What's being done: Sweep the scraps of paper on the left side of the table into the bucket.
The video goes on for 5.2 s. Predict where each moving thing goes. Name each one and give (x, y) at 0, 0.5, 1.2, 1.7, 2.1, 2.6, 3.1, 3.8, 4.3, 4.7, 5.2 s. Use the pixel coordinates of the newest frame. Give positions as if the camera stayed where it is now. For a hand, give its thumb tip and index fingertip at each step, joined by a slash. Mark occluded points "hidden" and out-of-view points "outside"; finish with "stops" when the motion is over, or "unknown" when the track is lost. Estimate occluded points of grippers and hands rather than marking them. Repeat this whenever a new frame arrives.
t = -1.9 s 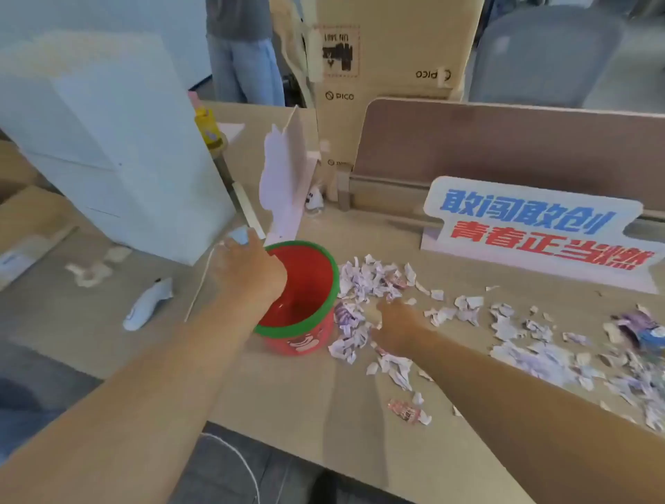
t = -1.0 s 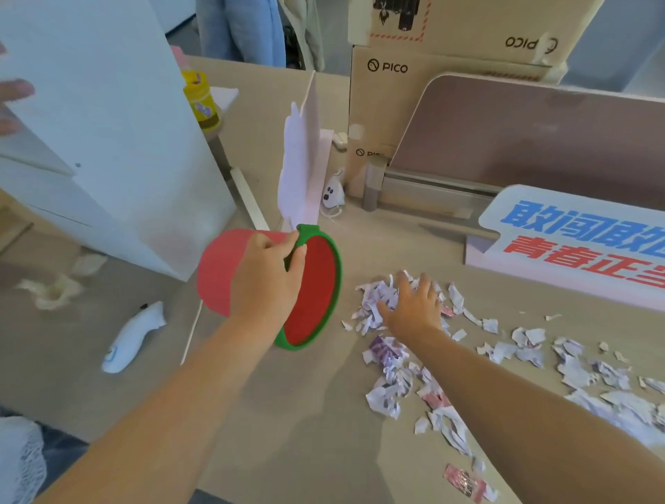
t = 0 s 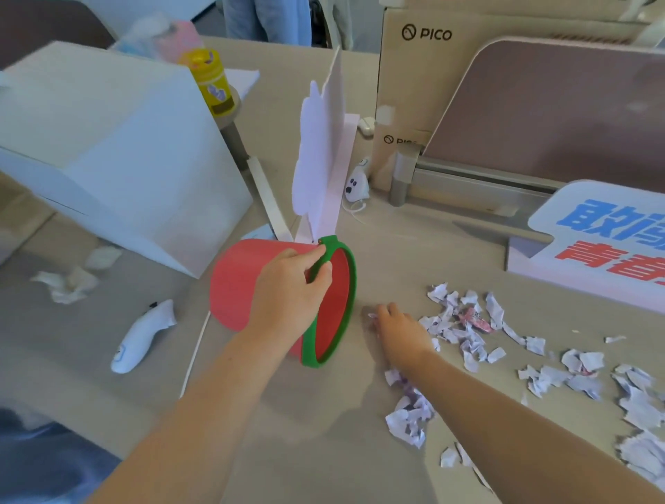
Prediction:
red bucket with green rim: (293, 296) (317, 342) (317, 340) (308, 323) (307, 318) (305, 318) (325, 329) (350, 311) (358, 302) (359, 293) (354, 302)
torn paper scraps: (400, 327) (371, 324) (458, 352) (412, 382) (401, 351) (417, 341) (346, 324) (386, 321) (454, 313) (444, 323) (469, 333)
left hand: (328, 258)/(325, 237) (330, 289)/(323, 257) (328, 291)/(324, 262) (335, 278)/(329, 252) (321, 272)/(315, 248) (329, 276)/(323, 250) (332, 270)/(327, 246) (388, 261)/(378, 236) (389, 246)/(382, 225) (383, 236)/(374, 218) (386, 250)/(377, 227)
right hand: (384, 327)/(380, 310) (358, 264)/(349, 288) (409, 322)/(399, 318) (365, 406)/(370, 360) (366, 344)/(371, 331) (401, 323)/(410, 344) (340, 269)/(335, 301) (379, 298)/(370, 294) (433, 297)/(469, 273) (416, 318)/(419, 307) (462, 320)/(461, 323)

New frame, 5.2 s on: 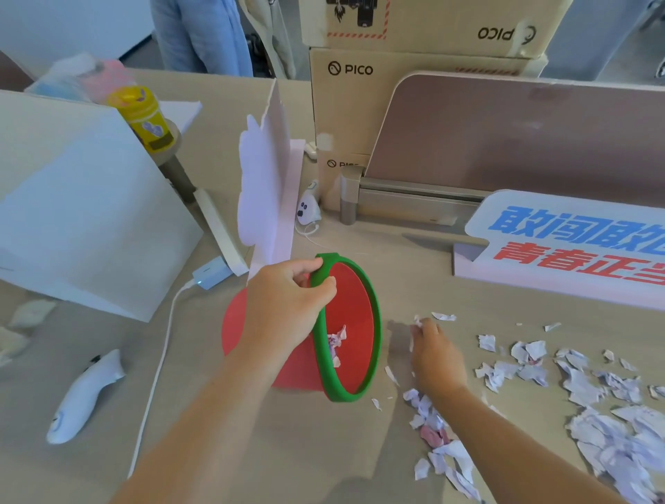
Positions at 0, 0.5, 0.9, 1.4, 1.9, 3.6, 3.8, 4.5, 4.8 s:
red bucket with green rim: (310, 329) (307, 337) (309, 351) (311, 356) (306, 365) (330, 374) (319, 379) (321, 380) (337, 368)
torn paper scraps: (428, 341) (340, 337) (336, 361) (340, 366) (333, 378) hidden hidden (350, 389) (371, 379)
left hand: (334, 274)/(324, 253) (331, 282)/(320, 258) (335, 299)/(327, 273) (346, 307)/(338, 281) (337, 314)/(328, 285) (349, 323)/(342, 292) (341, 328)/(333, 298) (350, 329)/(342, 299) (373, 322)/(366, 294)
right hand: (420, 329)/(419, 332) (313, 318)/(315, 319) (385, 316)/(373, 310) (425, 349)/(432, 323) (375, 402)/(382, 362) unknown

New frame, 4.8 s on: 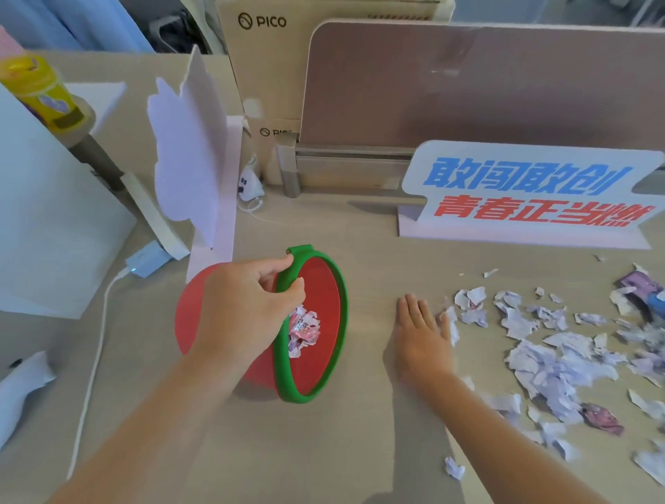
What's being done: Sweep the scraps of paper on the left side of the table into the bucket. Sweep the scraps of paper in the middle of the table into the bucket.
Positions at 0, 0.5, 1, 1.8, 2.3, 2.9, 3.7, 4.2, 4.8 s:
red bucket with green rim: (270, 324) (311, 330) (310, 319) (317, 325) (304, 334) (309, 325) (325, 299) (324, 297) (370, 348)
torn paper scraps: (303, 329) (347, 336) (347, 327) (336, 341) (340, 339) (357, 331) (370, 307) (368, 300) (408, 335)
left hand: (303, 275)/(296, 248) (360, 286)/(351, 257) (356, 274)/(350, 246) (344, 276)/(339, 245) (338, 282)/(330, 253) (368, 286)/(361, 258) (382, 270)/(376, 244) (375, 266)/(367, 237) (389, 292)/(379, 261)
right hand: (401, 347)/(407, 293) (393, 371)/(428, 321) (407, 318)/(411, 328) (328, 276)/(323, 299) (395, 310)/(380, 309) (444, 369)/(458, 328) (435, 283)/(445, 275) (442, 315)/(453, 326) (357, 321)/(350, 328)

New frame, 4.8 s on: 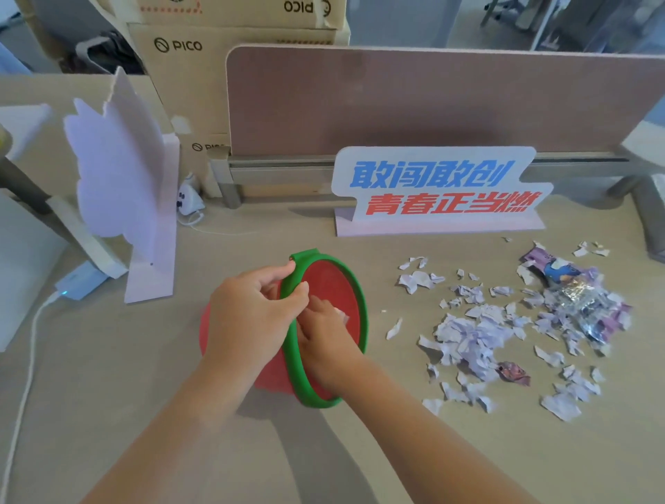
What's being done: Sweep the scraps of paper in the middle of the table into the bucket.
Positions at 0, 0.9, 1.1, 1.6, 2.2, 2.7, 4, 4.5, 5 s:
red bucket with green rim: (293, 333) (330, 332) (330, 331) (319, 332) (344, 329) (353, 308) (373, 292) (407, 316) (408, 318)
torn paper scraps: (335, 320) (358, 334) (361, 329) (351, 329) (358, 356) (392, 305) (386, 300) (445, 321) (444, 320)
left hand: (306, 280)/(296, 254) (343, 285)/(325, 262) (346, 282)/(331, 261) (335, 283)/(318, 261) (354, 274)/(337, 254) (380, 257)/(364, 237) (384, 243)/(369, 224) (436, 269)/(423, 247) (439, 275)/(426, 251)
right hand: (286, 312)/(284, 322) (393, 363)/(402, 322) (379, 339)/(377, 310) (383, 326)/(401, 341) (324, 301)/(323, 315) (428, 261)/(433, 258) (378, 263)/(401, 283) (474, 311)/(464, 300) (445, 359)/(458, 315)

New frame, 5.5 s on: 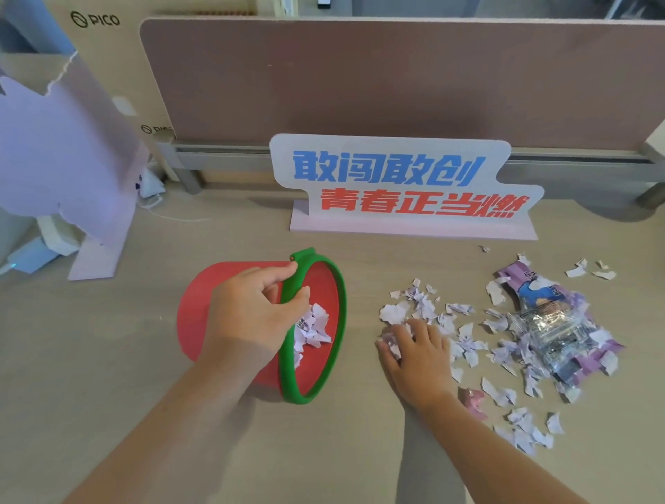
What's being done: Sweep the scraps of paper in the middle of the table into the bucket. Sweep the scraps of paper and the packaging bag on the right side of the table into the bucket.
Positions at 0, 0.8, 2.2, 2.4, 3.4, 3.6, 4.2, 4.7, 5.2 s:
red bucket with green rim: (270, 325) (263, 341) (296, 314) (294, 309) (316, 304) (317, 304) (330, 303) (328, 298) (316, 304)
torn paper scraps: (312, 329) (314, 340) (343, 319) (340, 313) (356, 298) (334, 313) (356, 306) (351, 301) (341, 308)
left hand: (309, 282)/(300, 254) (288, 287)/(280, 260) (341, 275)/(334, 247) (335, 272)/(330, 247) (328, 253)/(319, 229) (329, 256)/(322, 231) (340, 259)/(336, 239) (329, 253)/(325, 227) (323, 255)/(317, 233)
right hand: (384, 342)/(394, 342) (330, 321)/(339, 339) (376, 307)/(408, 271) (376, 310)/(385, 298) (305, 285)/(298, 287) (308, 289)/(296, 281) (382, 345)/(383, 316) (393, 329)/(407, 351) (390, 260)/(406, 296)

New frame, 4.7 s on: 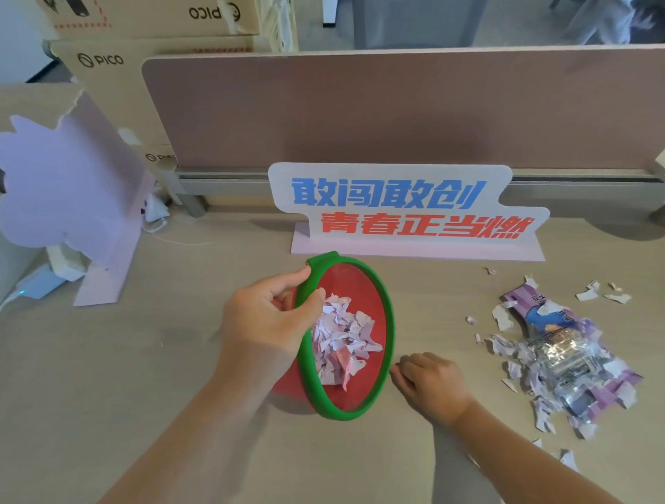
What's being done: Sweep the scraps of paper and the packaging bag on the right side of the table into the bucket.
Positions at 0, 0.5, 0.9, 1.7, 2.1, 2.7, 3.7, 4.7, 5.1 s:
red bucket with green rim: (320, 338) (308, 343) (347, 355) (389, 367) (393, 358) (394, 365) (428, 342) (443, 325) (443, 347)
purple and silver packaging bag: (566, 353) (566, 353) (566, 353) (566, 353) (566, 353) (566, 353) (566, 353) (591, 375) (603, 343)
torn paper scraps: (344, 341) (335, 347) (359, 362) (425, 387) (432, 375) (428, 380) (467, 361) (477, 340) (475, 363)
left hand: (322, 289)/(317, 265) (316, 291)/(309, 270) (339, 305)/(333, 276) (426, 341)/(425, 307) (432, 332)/(431, 300) (422, 332)/(420, 296) (468, 309)/(462, 276) (478, 290)/(462, 258) (462, 306)/(453, 275)
right hand: (394, 359)/(409, 381) (387, 291)/(404, 330) (398, 315)/(385, 327) (475, 430)/(514, 410) (491, 423)/(491, 436) (475, 360)/(472, 396) (529, 354)/(594, 311) (586, 352)/(587, 354) (620, 322)/(608, 317)

